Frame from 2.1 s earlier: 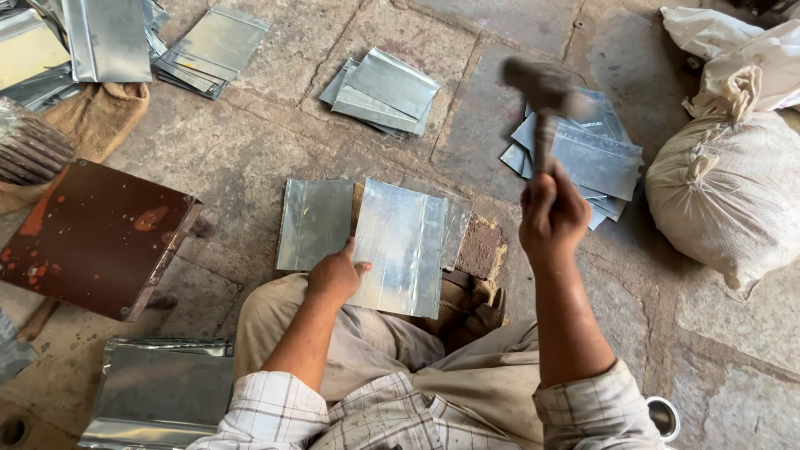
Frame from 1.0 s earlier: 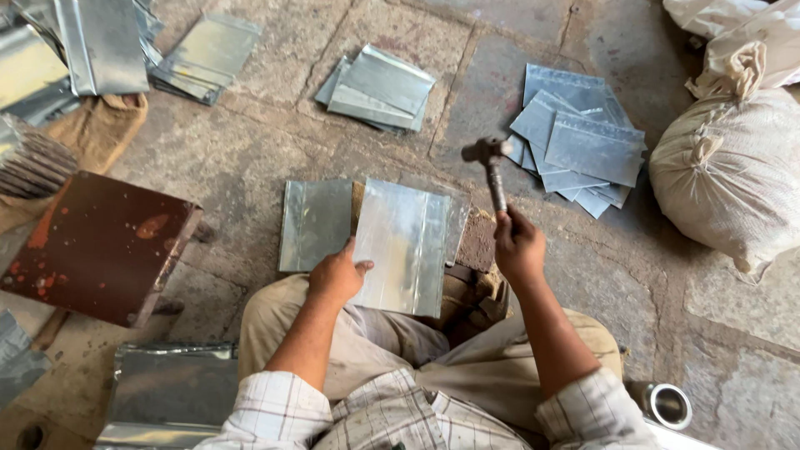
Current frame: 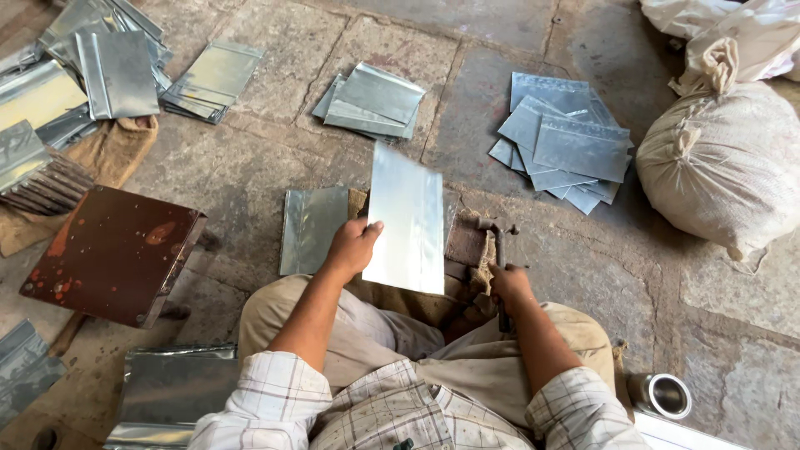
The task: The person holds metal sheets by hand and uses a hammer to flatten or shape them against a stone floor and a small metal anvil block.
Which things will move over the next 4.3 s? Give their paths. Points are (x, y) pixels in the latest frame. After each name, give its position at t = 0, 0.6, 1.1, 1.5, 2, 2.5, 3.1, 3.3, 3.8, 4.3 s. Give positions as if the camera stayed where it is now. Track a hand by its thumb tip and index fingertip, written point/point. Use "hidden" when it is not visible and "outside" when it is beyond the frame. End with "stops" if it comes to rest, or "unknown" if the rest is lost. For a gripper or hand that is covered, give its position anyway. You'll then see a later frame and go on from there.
hammer: (501, 260) (500, 259) (527, 212) (698, 187) (481, 172) (454, 262) (554, 251) (465, 226) (560, 250) (663, 189)
seamed galvanized metal sheet: (406, 220) (404, 230) (388, 219) (377, 204) (381, 200) (384, 204) (394, 208) stops
left hand: (382, 225)/(373, 238) (349, 224)/(337, 209) (365, 231)/(359, 241) (368, 216)/(347, 226) (374, 215)/(358, 225) (376, 214)/(358, 223) (381, 220)/(363, 229) (380, 217)/(358, 226) (382, 222)/(358, 227) (382, 224)/(360, 230)
right hand: (490, 264)/(491, 272) (495, 261)/(491, 270) (517, 240)/(522, 222) (614, 237)/(636, 220) (483, 218)/(493, 218) (468, 274)/(472, 267) (488, 244)/(495, 237) (468, 252)/(473, 251) (495, 247)/(497, 238) (597, 209)/(593, 202)

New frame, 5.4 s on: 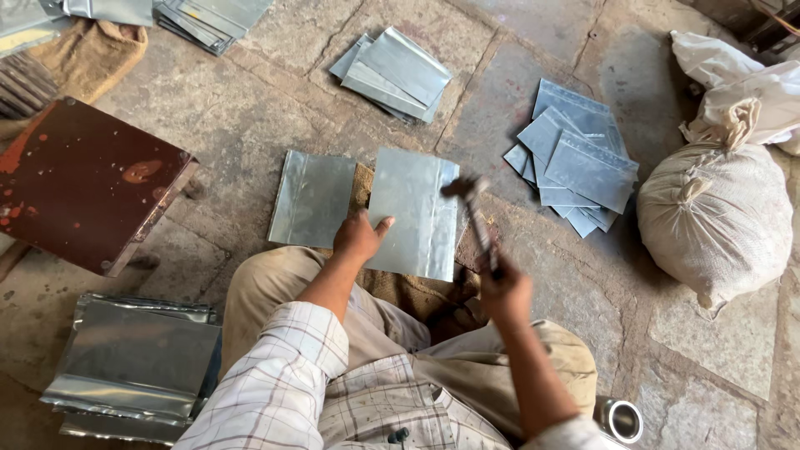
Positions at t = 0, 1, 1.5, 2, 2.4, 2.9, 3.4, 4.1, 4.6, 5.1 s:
hammer: (479, 225) (733, 221) (525, 193) (476, 246) (769, 249) (541, 183) (474, 233) (472, 231) (699, 227) (544, 200)
seamed galvanized metal sheet: (411, 214) (415, 226) (412, 229) (415, 226) (415, 231) (411, 236) (411, 234) (411, 241) (411, 238) (414, 232)
left hand: (391, 218)/(364, 218) (393, 223)/(366, 199) (392, 227)/(365, 198) (390, 227)/(366, 201) (389, 228)/(366, 202) (389, 230)/(366, 202) (388, 231)/(366, 206) (386, 232)/(366, 207) (383, 235)/(362, 211) (383, 229)/(363, 219)
right hand: (482, 261)/(484, 256) (652, 250)/(643, 230) (523, 245)/(525, 249) (489, 269)/(495, 258) (674, 248)/(684, 243) (534, 237)/(540, 236) (491, 252)/(494, 245) (489, 255)/(491, 247) (581, 241)/(593, 232) (523, 249)/(534, 236)

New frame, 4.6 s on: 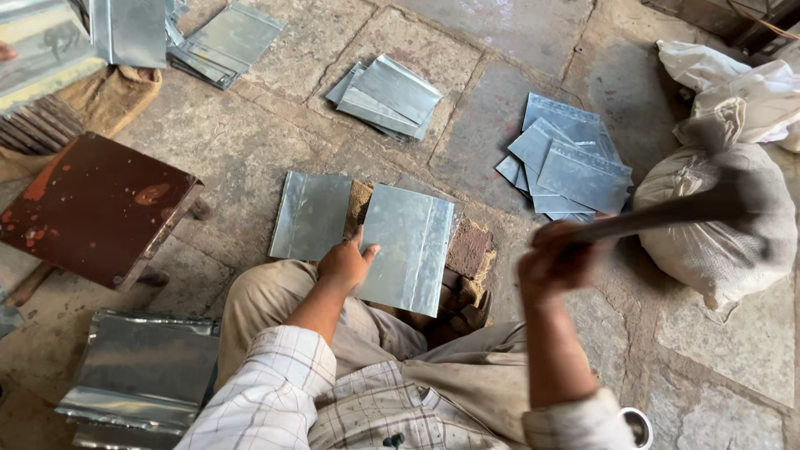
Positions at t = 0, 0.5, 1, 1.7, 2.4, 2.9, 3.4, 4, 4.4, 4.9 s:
hammer: (662, 216) (522, 203) (517, 221) (457, 229) (436, 249) (447, 263) (439, 266) (489, 253) (483, 266) (480, 280)
seamed galvanized metal sheet: (405, 249) (409, 244) (417, 236) (417, 227) (410, 221) (406, 219) (394, 214) (387, 212) (361, 211) (541, 138)
left hand: (377, 246)/(358, 226) (378, 241)/(360, 233) (386, 237)/(368, 241) (385, 226)/(369, 238) (377, 225)/(367, 246) (376, 225)/(364, 243) (366, 220)/(356, 235) (362, 220)/(352, 235) (338, 222)/(343, 239) (479, 191)/(473, 207)
right hand: (555, 238)/(565, 228) (505, 251)/(515, 238) (489, 242)/(489, 232) (474, 257)/(477, 242) (453, 277)/(457, 261) (463, 299)/(466, 270) (458, 305)/(460, 275) (482, 294)/(492, 272) (470, 296)/(475, 289) (465, 307)/(472, 294)

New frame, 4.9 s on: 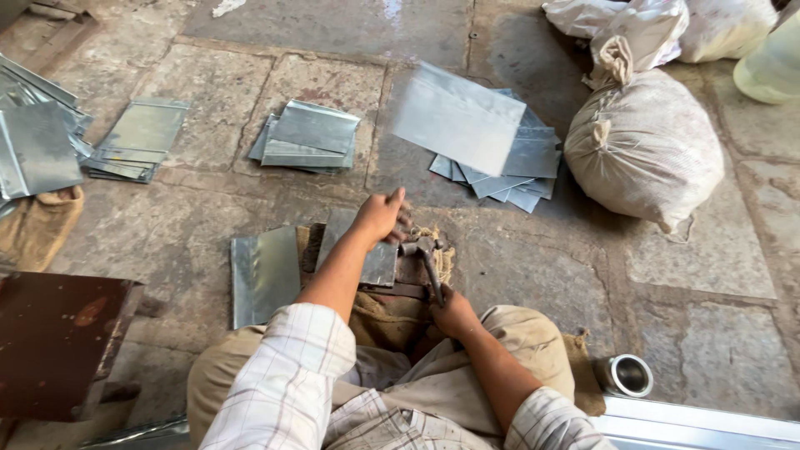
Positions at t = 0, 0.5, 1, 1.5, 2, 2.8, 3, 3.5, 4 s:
seamed galvanized metal sheet: (458, 119) (490, 142) stops
seamed galvanized metal sheet: (265, 276) (265, 276) (262, 269) (259, 267) (237, 240) (371, 309) (375, 335) (387, 309) (323, 247)
left hand: (400, 195)/(403, 210) (251, 265)/(254, 276) (293, 292)/(290, 292) (294, 282)/(295, 285) (220, 255)/(226, 259) (321, 293)/(330, 286) (298, 275)/(327, 279) (340, 302)/(347, 306) (304, 262)/(298, 270)
right hand: (434, 304)/(438, 289) (443, 307)/(451, 285) (441, 301)/(459, 273) (430, 284)/(447, 266) (451, 271)/(465, 256) (450, 315)/(441, 305) (457, 323)/(438, 320) (443, 303)/(438, 284) (446, 294)/(462, 270)

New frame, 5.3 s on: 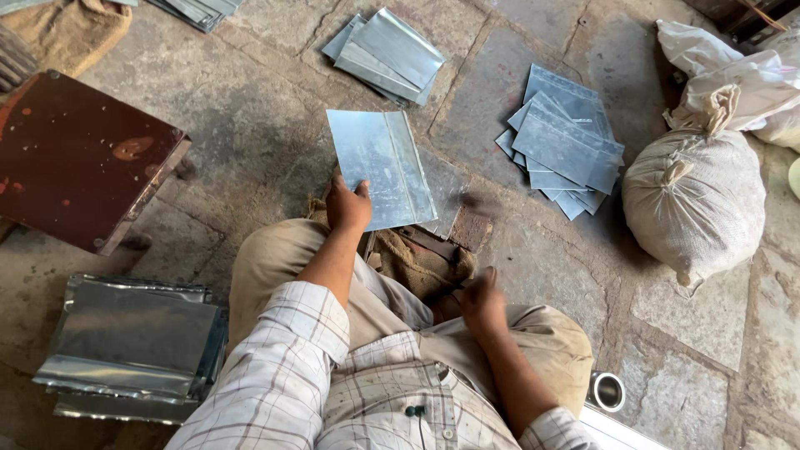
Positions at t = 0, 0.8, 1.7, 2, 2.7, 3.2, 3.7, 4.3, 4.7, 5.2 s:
hammer: (475, 247) (481, 236) (599, 181) (726, 270) (632, 268) (719, 203) (534, 217) (475, 242) (727, 268) (621, 187)
seamed galvanized metal sheet: (381, 169) (380, 166) (392, 168) (397, 171) (398, 170) (401, 175) (403, 176) stops
left hand: (364, 183)/(347, 177) (367, 182)/(348, 176) (376, 186)/(355, 183) (379, 186)/(359, 182) (379, 186)/(358, 182) (382, 190)/(359, 182) (384, 189)/(359, 180) (385, 190)/(365, 184) stops
right hand: (480, 281)/(482, 277) (482, 284)/(487, 275) (578, 222)/(559, 233) (658, 269)/(638, 240) (552, 247)/(539, 237) (685, 237)/(647, 217) (528, 247)/(532, 249) (490, 257)/(485, 268) (695, 288)/(646, 253) (618, 234)/(596, 232)

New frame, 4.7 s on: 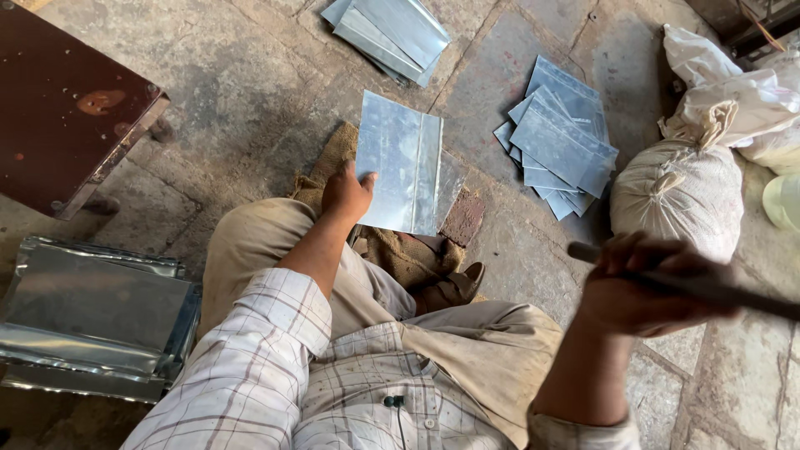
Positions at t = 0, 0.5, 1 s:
hammer: (712, 291) (616, 197) (467, 229)
right hand: (678, 307)/(635, 267) (608, 244)/(586, 239) (479, 255)/(476, 265)

